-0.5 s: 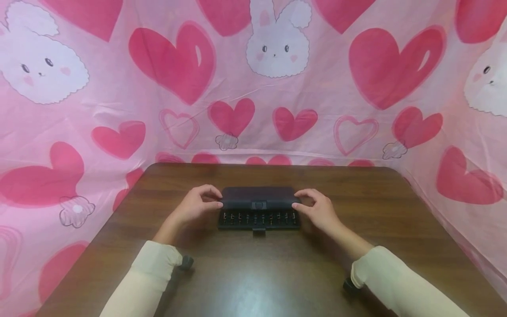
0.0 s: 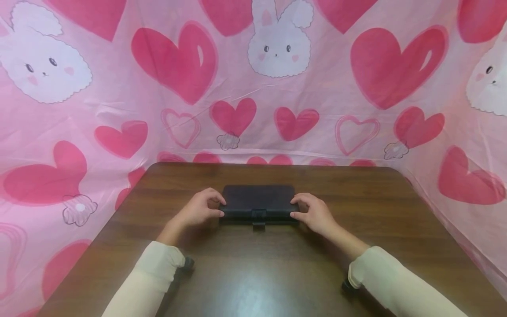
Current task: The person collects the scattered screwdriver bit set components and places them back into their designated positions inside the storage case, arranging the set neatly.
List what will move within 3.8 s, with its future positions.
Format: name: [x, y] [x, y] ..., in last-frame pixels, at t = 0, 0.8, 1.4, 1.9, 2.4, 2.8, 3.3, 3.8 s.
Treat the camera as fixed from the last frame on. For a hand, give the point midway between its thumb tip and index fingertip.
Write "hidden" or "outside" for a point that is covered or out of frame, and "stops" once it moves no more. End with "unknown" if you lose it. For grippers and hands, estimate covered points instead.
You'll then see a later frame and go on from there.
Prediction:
left hand: [224, 211] [226, 213] [242, 215] [251, 215] [252, 214] [253, 212] stops
right hand: [291, 211] [282, 213] [266, 215] [262, 216] [260, 214] stops

